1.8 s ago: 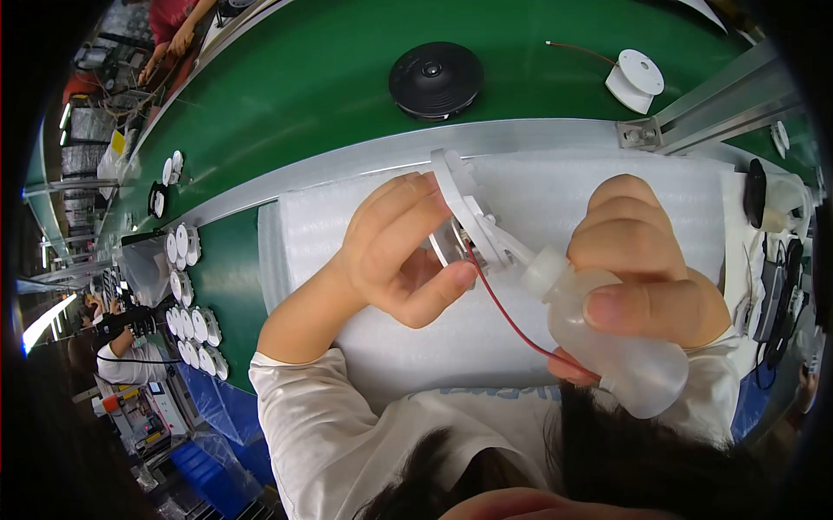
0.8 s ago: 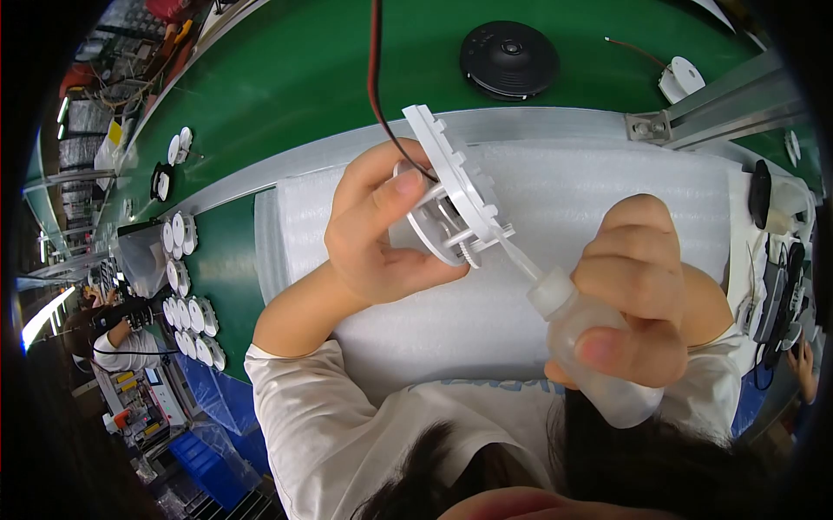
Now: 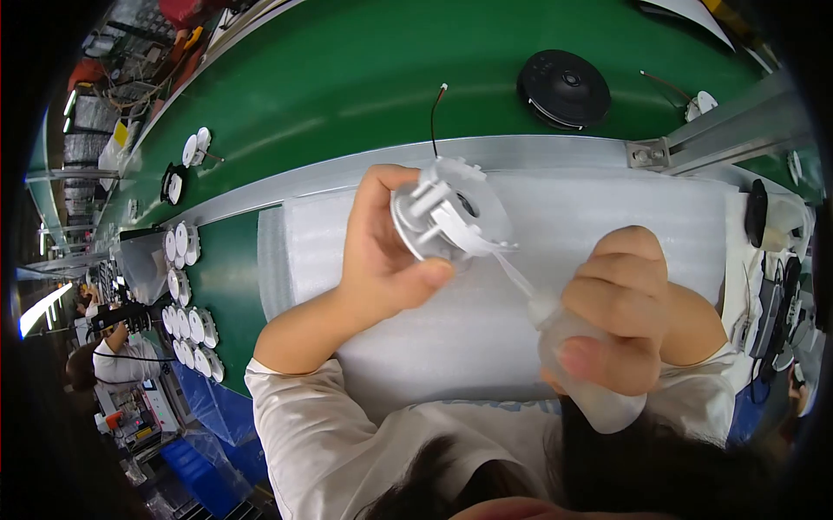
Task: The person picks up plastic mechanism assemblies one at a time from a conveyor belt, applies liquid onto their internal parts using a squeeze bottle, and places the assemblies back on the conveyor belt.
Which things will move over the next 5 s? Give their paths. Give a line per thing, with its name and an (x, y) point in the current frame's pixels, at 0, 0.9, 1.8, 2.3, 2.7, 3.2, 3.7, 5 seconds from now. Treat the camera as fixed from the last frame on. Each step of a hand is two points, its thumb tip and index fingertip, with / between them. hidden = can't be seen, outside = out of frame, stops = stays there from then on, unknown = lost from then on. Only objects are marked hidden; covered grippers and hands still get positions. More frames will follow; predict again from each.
translucent squeeze bottle: (586, 364) (627, 341) (591, 175) (591, 174) (597, 183) (621, 216) (590, 336) (567, 344)
white plastic mechanism assembly: (450, 211) (329, 111) (667, 95) stops
white plastic mechanism assembly: (203, 142) (203, 142) (203, 142) (248, 130) (213, 142) (344, 180) (467, 244) (443, 220)
left hand: (460, 286)/(431, 179) (278, 113)/(332, 100) (214, 105)/(220, 118) (272, 146)/(279, 100) (334, 116)/(324, 77) (426, 192)/(367, 143) (454, 279)/(453, 229) (469, 266)/(424, 202)
right hand: (548, 327)/(575, 355) (582, 393)/(613, 317) (579, 179)/(564, 145) (573, 178)/(562, 142) (587, 191)/(568, 148) (595, 239)/(604, 160) (533, 366)/(580, 308) (526, 369)/(566, 336)

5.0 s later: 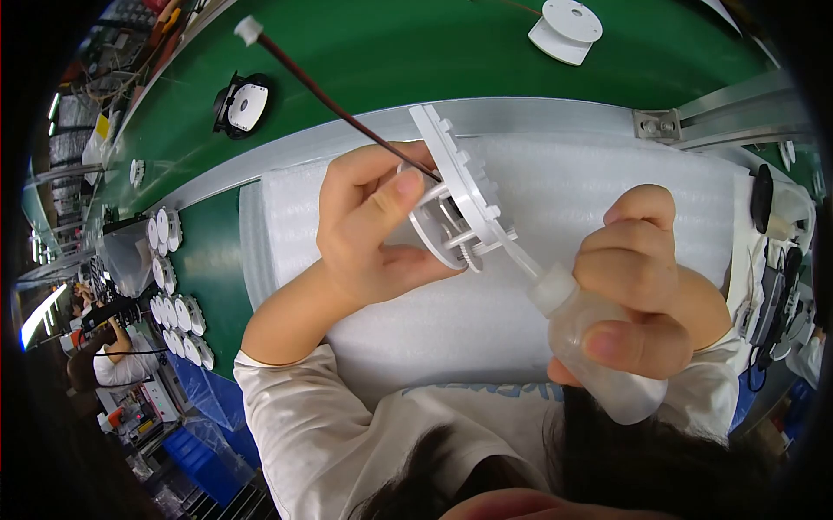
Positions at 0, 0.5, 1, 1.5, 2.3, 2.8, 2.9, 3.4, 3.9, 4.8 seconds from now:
translucent squeeze bottle: (599, 346) (592, 347) (589, 336) (595, 334) (573, 151) (558, 131) (555, 133) (551, 132) (559, 315) (519, 324)
white plastic mechanism assembly: (452, 188) (452, 192) (445, 177) (431, 165) (462, 40) stops
white plastic mechanism assembly: (168, 229) (168, 229) (168, 229) (168, 229) (168, 229) (178, 225) (177, 224) (187, 127) (382, 182) (403, 204)
left hand: (474, 242)/(423, 165) (478, 260)/(427, 154) (435, 216)/(431, 156) (383, 182)/(446, 133) (464, 30)/(395, 19) (174, 203)/(152, 223) (175, 203)/(152, 226) (234, 130)/(196, 89) (383, 215)/(373, 220) (398, 258)/(403, 255)
right hand: (546, 371)/(602, 341) (541, 372)/(594, 351) (540, 348)/(580, 336) (544, 349)/(592, 323) (615, 125)/(545, 162) (589, 95)/(534, 131) (585, 95)/(529, 128) (585, 110)/(513, 129) (505, 352)/(538, 252) (469, 334)/(495, 303)

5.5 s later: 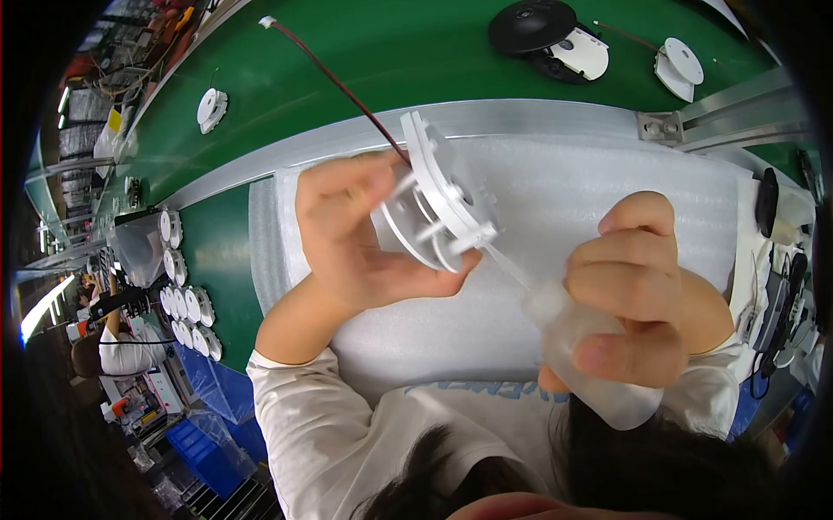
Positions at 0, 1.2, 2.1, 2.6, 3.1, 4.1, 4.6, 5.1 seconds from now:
translucent squeeze bottle: (596, 354) hidden (625, 195) (620, 153) (690, 294) (627, 341) (622, 353) (611, 358)
white plastic mechanism assembly: (437, 192) (429, 190) (392, 70) (684, 83) stops
white plastic mechanism assembly: (212, 109) (212, 109) (212, 109) (279, 65) (465, 155) (488, 194) (485, 194) (469, 181)
left hand: (469, 259)/(402, 170) (376, 187)/(436, 145) (434, 40)/(376, 29) (303, 67)/(288, 37) (452, 210)/(410, 146) (476, 263)/(488, 220) (492, 241)/(484, 210) (492, 259)/(421, 150)

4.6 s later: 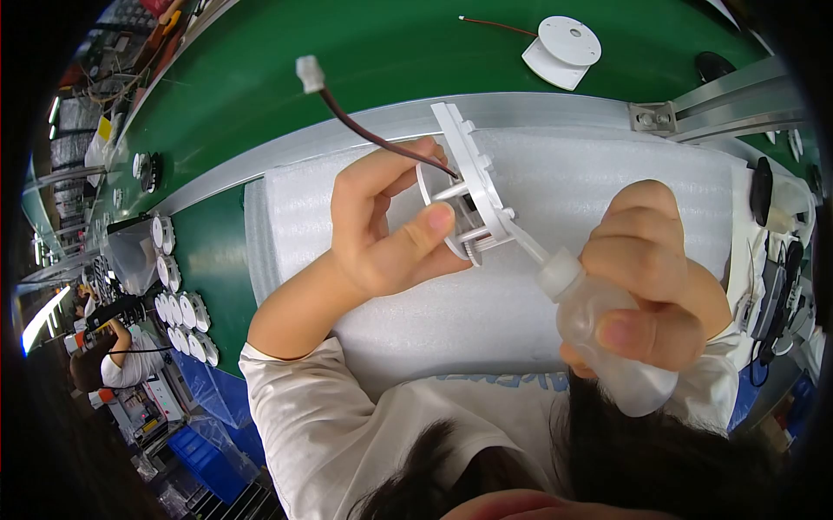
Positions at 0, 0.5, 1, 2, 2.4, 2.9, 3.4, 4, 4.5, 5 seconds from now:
translucent squeeze bottle: (609, 335) (599, 341) (598, 333) (593, 94) (585, 85) (598, 78) (615, 233) (544, 292) (527, 322) (521, 333)
white plastic mechanism assembly: (466, 185) (451, 173) (450, 173) (352, 29) (386, 30) stops
white plastic mechanism assembly: (194, 311) (194, 311) (194, 311) (194, 311) (201, 312) (199, 262) (400, 154) (428, 207) (410, 201) (394, 197)
left hand: (478, 232)/(464, 199) (478, 249)/(403, 144) (458, 237)/(408, 138) (374, 42)/(313, 25) (212, 289)/(182, 274) (227, 232)/(202, 223) (418, 193)/(398, 159) (427, 267)/(421, 212) (419, 261)/(420, 214) (419, 233)/(377, 146)
right hand: (549, 344)/(612, 321) (550, 369)/(608, 354) (544, 338)/(602, 324) (616, 67)/(568, 73) (605, 56)/(561, 61) (623, 52)/(575, 51) (577, 309)/(618, 166) (495, 323)/(527, 260) (481, 318)/(516, 311) (484, 353)/(514, 333)

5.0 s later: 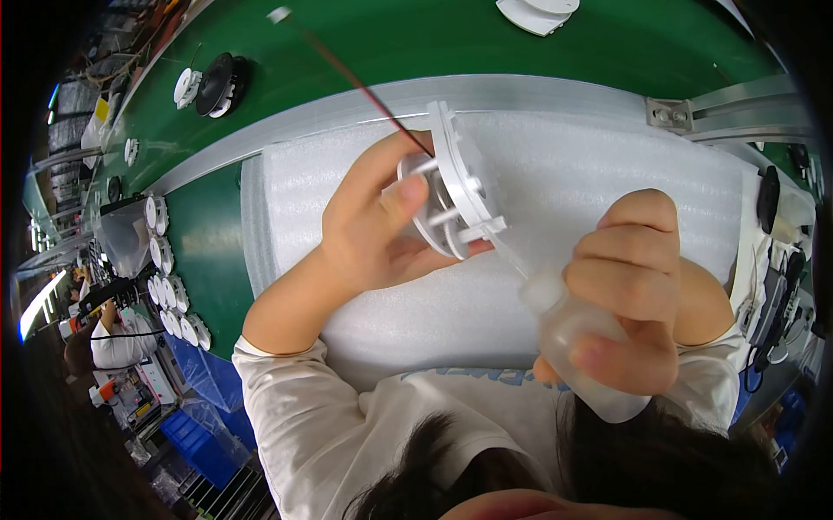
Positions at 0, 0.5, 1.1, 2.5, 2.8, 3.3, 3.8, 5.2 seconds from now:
translucent squeeze bottle: (588, 348) (588, 338) (581, 334) (628, 195) (638, 197) (654, 335) (630, 324) (593, 348)
white plastic mechanism assembly: (450, 182) (456, 189) (437, 170) (701, 73) stops
white plastic mechanism assembly: (187, 87) (187, 87) (187, 87) (257, 36) (260, 4) (461, 158) (474, 188) (447, 174)
left hand: (466, 226)/(423, 121) (480, 269)/(419, 151) (400, 208)/(406, 129) (262, 48)/(254, 18) (286, 26)/(243, 4) (438, 229)/(437, 135) (450, 268)/(453, 173) (476, 258)/(391, 129)
right hand: (539, 367)/(591, 353) (535, 354)/(593, 339) (527, 330)/(581, 333) (577, 249)/(605, 134) (579, 261)/(618, 136) (573, 376)/(672, 308) (554, 353)/(642, 296) (548, 360)/(600, 353)

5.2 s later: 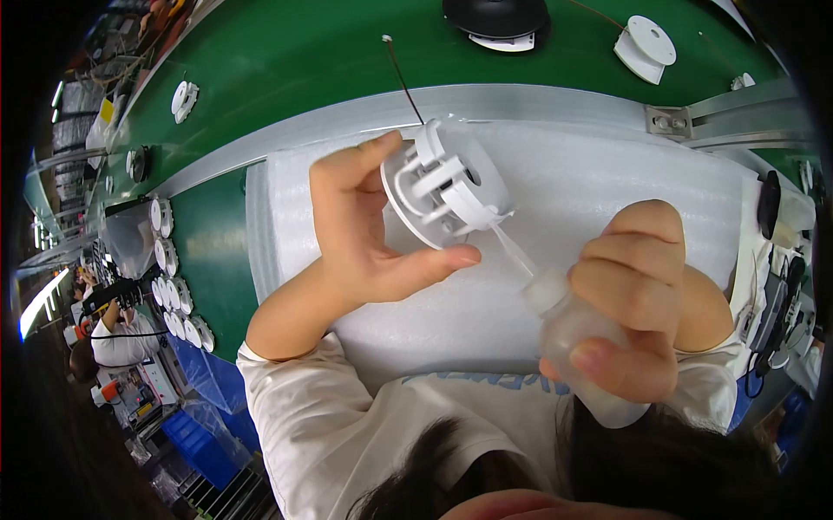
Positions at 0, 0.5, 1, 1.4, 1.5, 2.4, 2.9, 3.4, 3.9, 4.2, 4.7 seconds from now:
translucent squeeze bottle: (588, 351) (591, 345) (600, 124) (588, 96) (575, 95) (505, 99) (503, 107) (509, 99) (489, 99) (488, 97) (475, 380)
white plastic mechanism assembly: (446, 182) (434, 168) (343, 34) (279, 71) stops
white plastic mechanism assembly: (185, 100) (185, 100) (185, 100) (185, 100) (185, 100) (185, 100) (185, 100) (185, 100) (235, 59) (255, 52) (359, 141)
left hand: (475, 264)/(393, 138) (400, 198)/(401, 135) (365, 57)/(324, 37) unknown
right hand: (545, 363)/(594, 356) (543, 346)/(596, 347) (617, 114)/(574, 103) (603, 87)/(556, 81) (591, 82)/(544, 77) (504, 83)/(471, 80) (508, 85)/(474, 87) (518, 78)/(480, 84) (493, 86)/(459, 83) (484, 88)/(459, 81) (405, 372)/(448, 295)

